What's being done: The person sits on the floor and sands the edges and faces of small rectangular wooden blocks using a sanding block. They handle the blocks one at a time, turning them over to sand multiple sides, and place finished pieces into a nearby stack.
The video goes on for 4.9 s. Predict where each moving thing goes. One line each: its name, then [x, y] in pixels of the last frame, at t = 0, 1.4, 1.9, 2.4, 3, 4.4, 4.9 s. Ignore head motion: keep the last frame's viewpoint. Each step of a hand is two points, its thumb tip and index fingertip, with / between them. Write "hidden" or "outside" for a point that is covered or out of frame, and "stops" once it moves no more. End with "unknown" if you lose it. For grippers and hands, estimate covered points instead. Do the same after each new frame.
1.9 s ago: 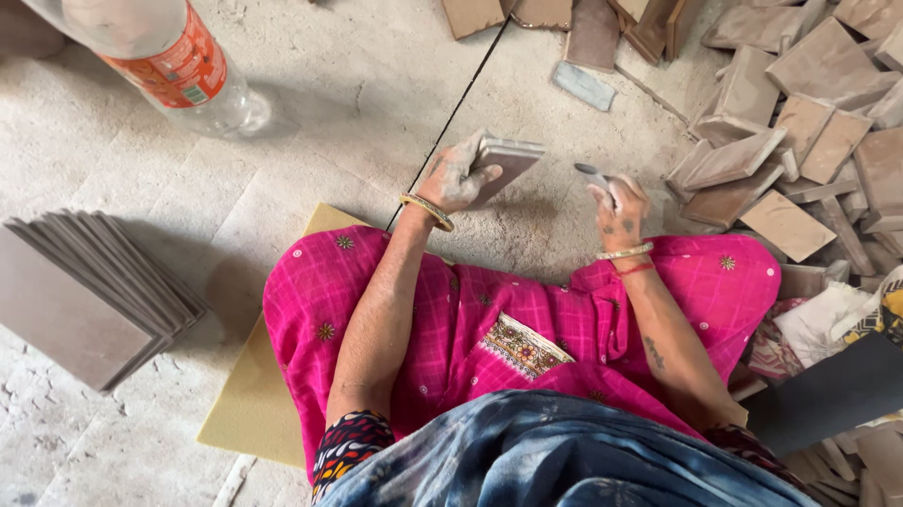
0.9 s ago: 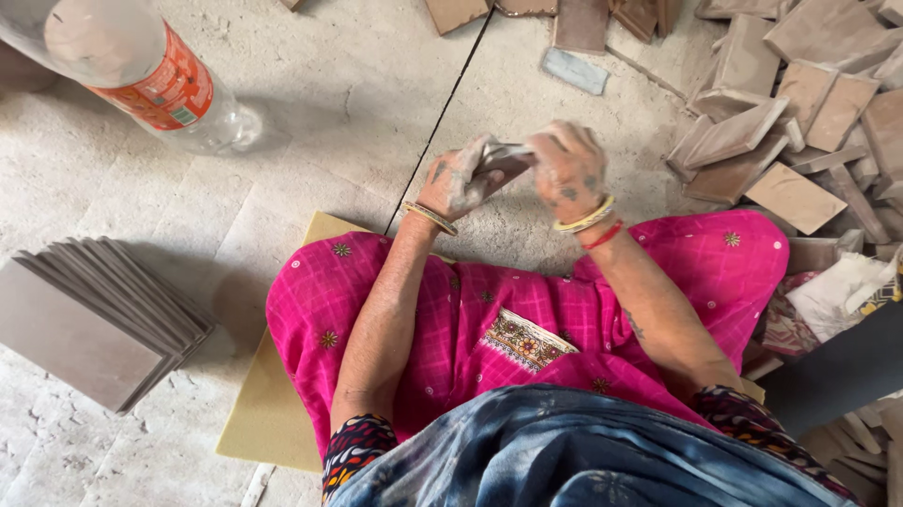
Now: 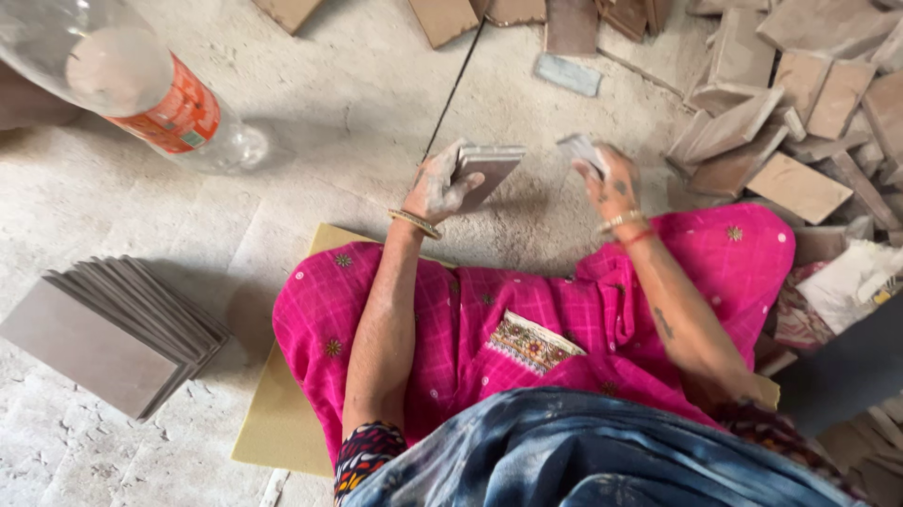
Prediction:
small bunch of brown rectangular tiles: [487, 173] [444, 200] [474, 187] [473, 189] [486, 183] [452, 200] [456, 201]
folded grey sandpaper: [581, 152] [447, 170] [494, 164] [475, 171] [546, 180] [437, 186] [471, 192]
left hand: [485, 174]/[479, 152] [449, 180]/[449, 174] [475, 182]/[474, 166] [477, 185]/[479, 161] [468, 168]/[457, 146] [446, 198]/[453, 181] [442, 201]/[432, 177]
right hand: [574, 155]/[586, 147] [467, 175]/[460, 169] [513, 168]/[512, 160] [495, 170]/[497, 164] [539, 185]/[552, 186] [454, 187]/[461, 189] [475, 188]/[488, 194]

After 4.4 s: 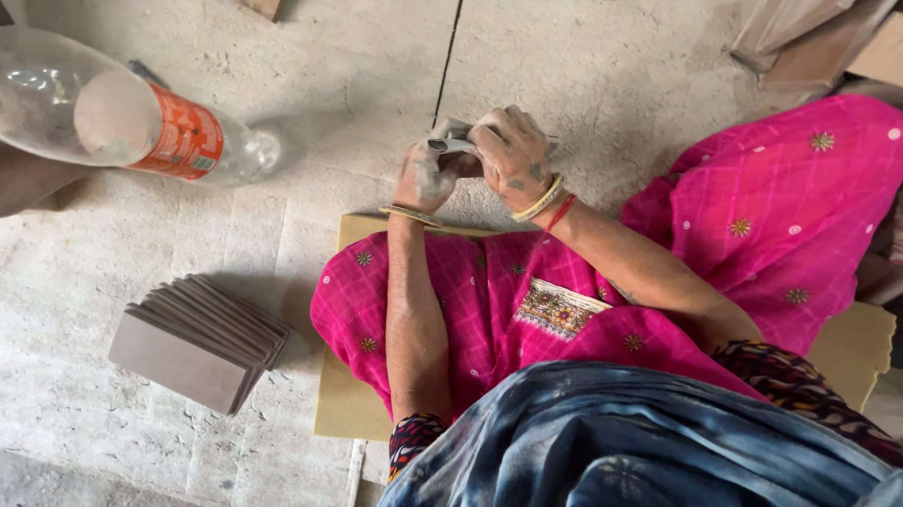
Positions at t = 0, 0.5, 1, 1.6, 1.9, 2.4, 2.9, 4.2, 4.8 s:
small bunch of brown rectangular tiles: [474, 155] [480, 155] [479, 152] [479, 146] [489, 143] [480, 152] [512, 149] [497, 141] [487, 138]
folded grey sandpaper: [454, 145] [496, 141] [546, 127] [481, 121] [500, 121] [478, 133] [412, 136] [575, 127] [504, 134]
left hand: [467, 154]/[472, 134] [465, 157]/[450, 133] [455, 150]/[434, 148] [467, 144]/[448, 125] [472, 141]/[451, 123] [469, 151]/[460, 130] [449, 154]/[447, 143] [472, 137]/[451, 116] [468, 137]/[455, 115]
right hand: [472, 142]/[481, 142] [498, 136]/[514, 138] [546, 125]/[552, 121] [486, 116]/[499, 112] [507, 123]/[520, 113] [482, 132]/[501, 130] [421, 137]/[438, 135] [576, 131]/[587, 129] [501, 143]/[515, 133]

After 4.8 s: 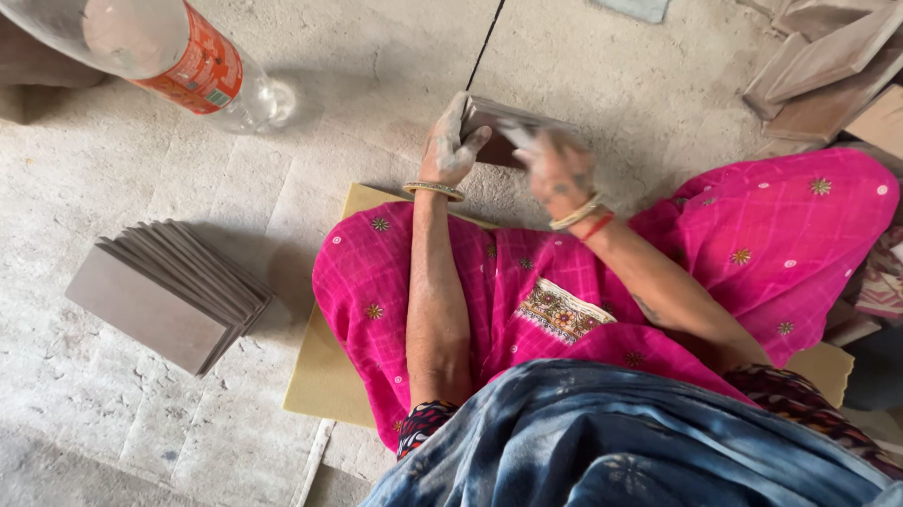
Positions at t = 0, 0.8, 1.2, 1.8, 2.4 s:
small bunch of brown rectangular tiles: [505, 135] [495, 139] [487, 144] [513, 144] [510, 144]
folded grey sandpaper: [519, 135] [474, 130] [486, 122] [578, 152] [552, 142]
right hand: [516, 143]/[530, 137] [494, 125]/[489, 119] [502, 118]/[503, 123] [573, 145]/[587, 157] [567, 137]/[572, 143]

